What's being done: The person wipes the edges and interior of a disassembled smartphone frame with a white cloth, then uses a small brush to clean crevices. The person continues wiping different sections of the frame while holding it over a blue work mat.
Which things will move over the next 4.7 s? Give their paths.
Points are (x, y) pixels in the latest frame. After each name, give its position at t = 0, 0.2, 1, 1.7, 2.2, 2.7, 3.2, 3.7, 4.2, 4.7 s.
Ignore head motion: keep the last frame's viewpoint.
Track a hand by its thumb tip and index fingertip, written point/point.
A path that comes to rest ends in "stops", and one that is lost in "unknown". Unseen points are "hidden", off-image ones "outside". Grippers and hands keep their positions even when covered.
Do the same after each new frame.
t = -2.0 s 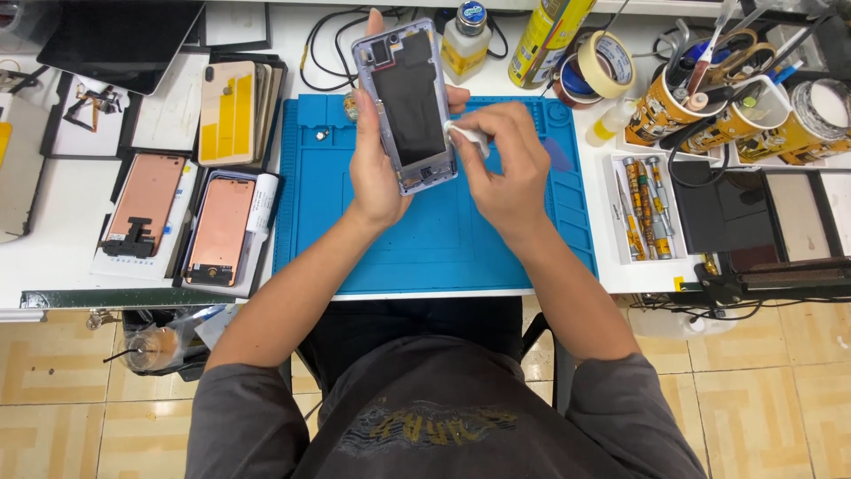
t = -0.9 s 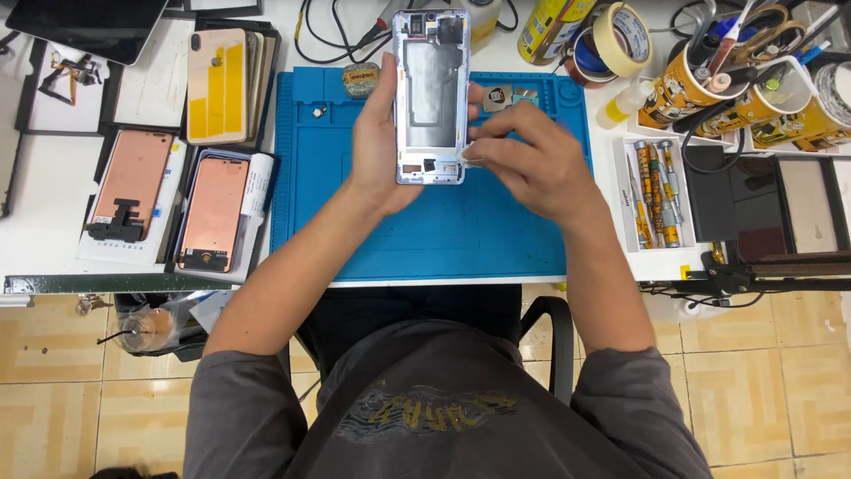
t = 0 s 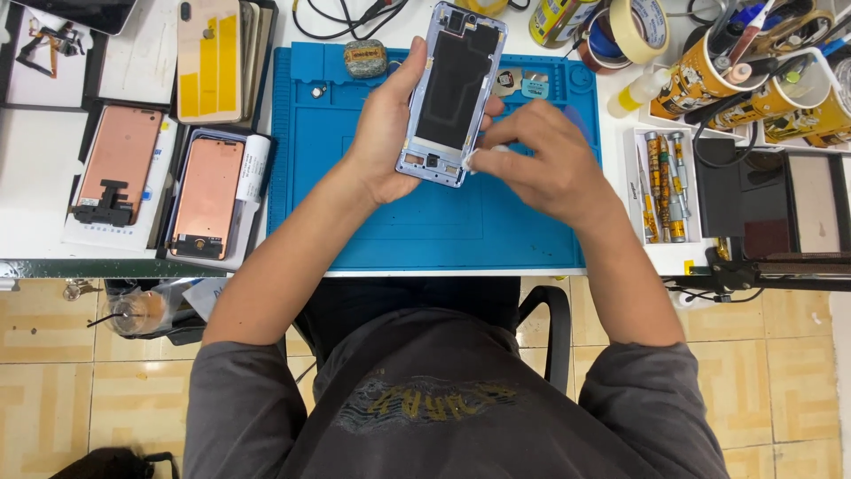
lavender smartphone frame: (451, 93) (449, 90) (456, 90) (488, 107) (502, 129) (503, 125) (501, 127) (484, 110) (478, 86) (458, 99)
small white cloth: (469, 161) (471, 151) (530, 142) (504, 148) (559, 92) (602, 83) (623, 68) (474, 172) stops
left hand: (418, 44)/(489, 62) (416, 42)/(489, 59) (420, 40)/(501, 56) (452, 58)/(514, 18) (468, 69)/(536, 79) (477, 82)/(516, 18) (472, 75)/(511, 12) (464, 63)/(521, 32) (454, 45)/(503, 22) (436, 71)/(467, 8)
right hand: (480, 149)/(474, 150) (474, 153)/(473, 152) (542, 128)/(541, 128) (535, 147)/(527, 142) (582, 89)/(587, 92) (628, 63)/(638, 59) (659, 36)/(666, 40) (525, 90)/(519, 102) (708, 97)/(707, 98) (714, 197)/(703, 185)

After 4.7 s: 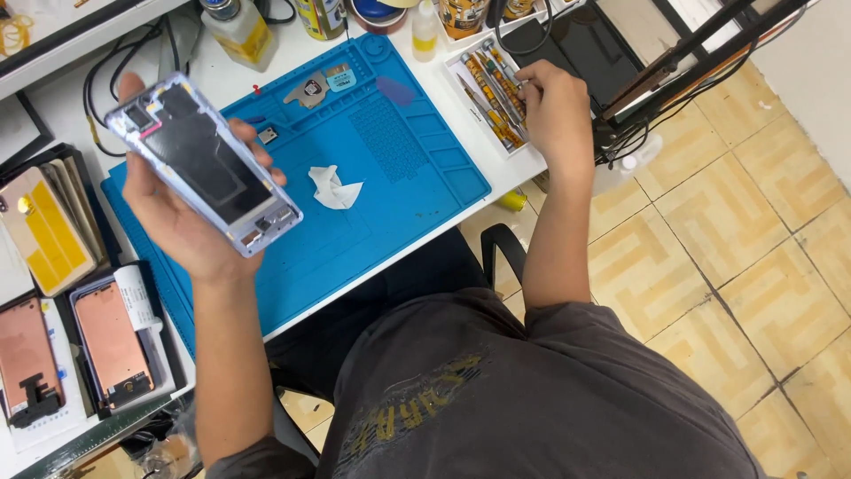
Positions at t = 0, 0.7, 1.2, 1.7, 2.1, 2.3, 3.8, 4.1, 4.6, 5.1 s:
lavender smartphone frame: (203, 164) (289, 285) (283, 293) (281, 279) (274, 290) (279, 285) (335, 443) (338, 447) (327, 451) (324, 451)
slim orange patterned cleaning tool: hidden hidden (561, 380) (609, 381) (440, 387) (386, 332) (467, 372) (471, 366) (463, 364) (458, 365)
left hand: (145, 163)/(156, 89) (241, 285)/(231, 235) (229, 292)/(229, 238) (213, 291)/(246, 233) (224, 288)/(229, 232) (220, 289)/(235, 230) (276, 459)/(311, 373) (276, 468)/(315, 367) outside/(314, 382) outside/(310, 379)
right hand: (525, 89)/(513, 84) (518, 129)/(519, 117) (575, 379)/(577, 372) (530, 439)/(551, 400) (456, 350)/(451, 306) (367, 290)/(347, 238) (406, 386)/(396, 350) (398, 385)/(385, 352) (390, 385)/(379, 355) (387, 375)/(379, 348)

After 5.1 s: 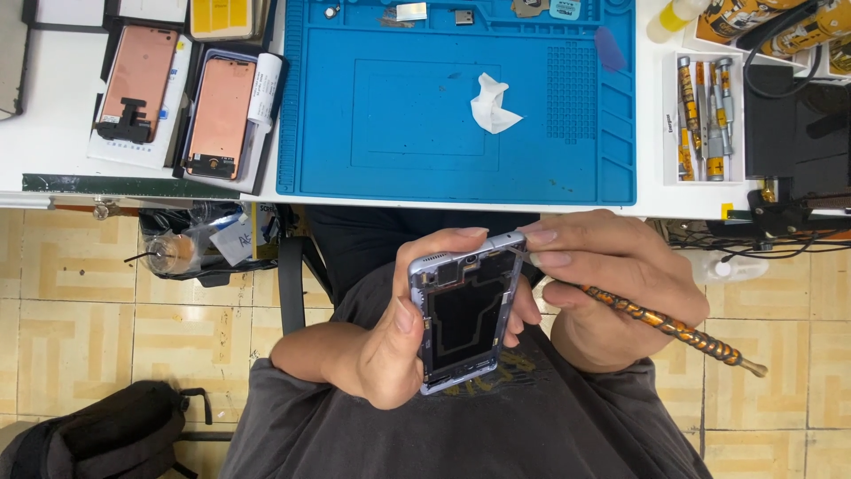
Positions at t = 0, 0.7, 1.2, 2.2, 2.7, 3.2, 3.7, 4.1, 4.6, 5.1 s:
lavender smartphone frame: (464, 313) (465, 309) (460, 302) (464, 302) (463, 300) (456, 308) (451, 293) (431, 279) (417, 249) (404, 242)
small white cloth: (492, 105) (492, 105) (492, 105) (492, 105) (492, 105) (492, 105) (492, 105) (492, 105) (492, 105) (525, 174)
slim orange patterned cleaning tool: (654, 319) (642, 313) (631, 307) (642, 305) (660, 262) (710, 246) (634, 255) (706, 149) (523, 127) (523, 127)
left hand: (408, 307)/(476, 239) (405, 302)/(472, 234) (403, 294)/(467, 227) (406, 291)/(470, 226) (399, 277)/(474, 218) (398, 263)/(478, 212) (392, 238)/(475, 188) (376, 230)/(450, 181) (353, 203)/(421, 152) (347, 197)/(406, 141)
right hand: (552, 285)/(553, 256) (535, 289)/(543, 256) (531, 277)/(537, 245) (545, 276)/(546, 244) (553, 261)/(551, 232) (644, 225)/(617, 198) (546, 240)/(523, 227) (619, 167)/(592, 197) (521, 124)/(540, 103) (513, 168)/(524, 153)

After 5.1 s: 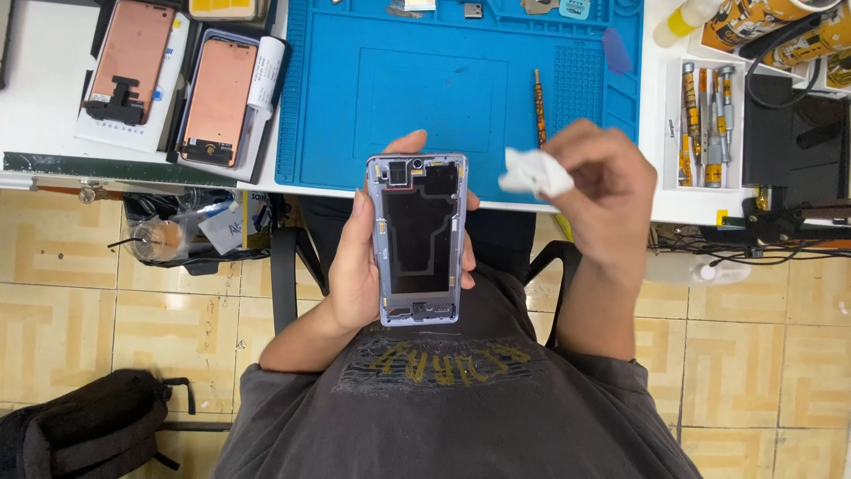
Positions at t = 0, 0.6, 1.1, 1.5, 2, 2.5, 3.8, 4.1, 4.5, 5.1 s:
lavender smartphone frame: (418, 238) (449, 250) (438, 238) (442, 240) (437, 240) (436, 245) (464, 244) (450, 248) stops
small white cloth: (535, 173) (597, 117) (523, 232) (493, 240) (485, 224) (488, 210) (518, 186) (537, 178) (541, 184) (552, 200)
left hand: (364, 190)/(422, 135) (399, 204)/(457, 153) (394, 207)/(444, 149) (391, 229)/(437, 166) (392, 228)/(437, 168) (381, 219)/(430, 162) (418, 220)/(469, 166) (408, 226)/(463, 174) (415, 218)/(466, 163) (404, 202)/(463, 153)
right hand: (526, 167)/(539, 152) (587, 117)/(615, 123) (515, 234)/(544, 214) (488, 235)/(499, 218) (486, 210)/(497, 208) (484, 202)/(492, 203) (529, 173)/(525, 176) (537, 173)/(530, 177) (540, 175)/(536, 181) (548, 182)/(559, 190)

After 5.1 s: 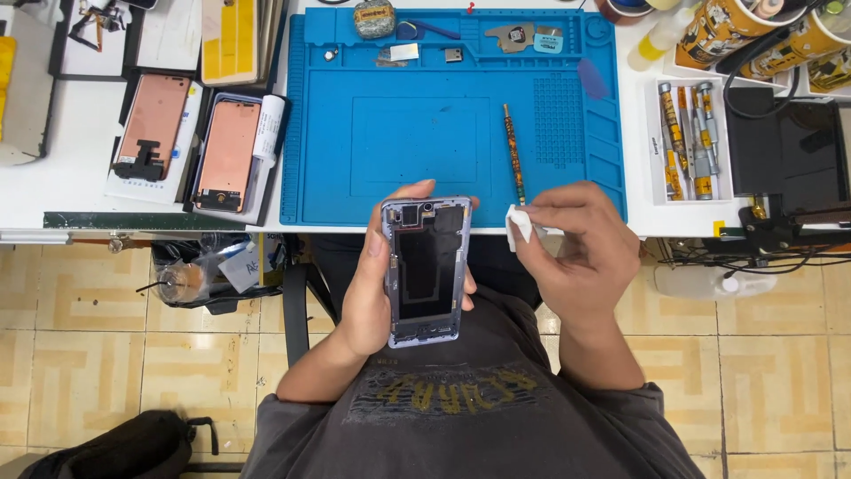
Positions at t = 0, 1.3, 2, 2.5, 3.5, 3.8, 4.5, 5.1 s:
lavender smartphone frame: (425, 271) (432, 274) (425, 258) (425, 260) (404, 229) (404, 223) (402, 231) (404, 277)
small white cloth: (519, 226) (490, 226) (512, 259) (517, 252) (515, 238) (470, 233) (458, 206) (416, 244)
left hand: (378, 237)/(433, 189) (385, 257)/(435, 207) (379, 218)/(432, 167) (379, 218)/(435, 166) (357, 193)/(402, 136) (357, 184)/(403, 135) (361, 187)/(409, 137) (340, 213)/(392, 173)
right hand: (518, 209)/(527, 216) (483, 217)/(502, 215) (503, 257)/(518, 249) (524, 235)/(532, 228) (527, 228)/(525, 235) (473, 229)/(478, 222) (476, 221)/(470, 225) (426, 252)/(416, 259)

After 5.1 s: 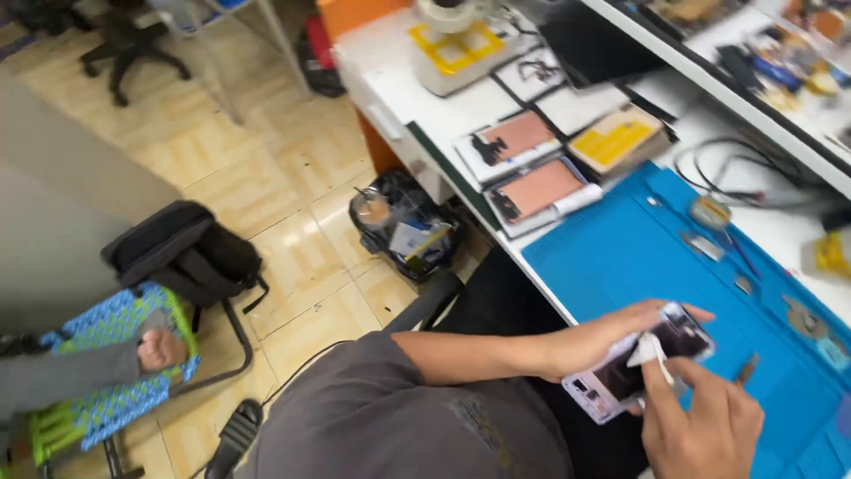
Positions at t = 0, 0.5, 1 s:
lavender smartphone frame: (636, 363) (615, 343) (622, 337)
small white cloth: (649, 353) (652, 342) (727, 449)
left hand: (652, 289)/(698, 299) (632, 278)/(682, 291) (633, 279)/(683, 288)
right hand: (651, 364)/(638, 361) (641, 361)/(639, 343) (815, 437)/(787, 390)

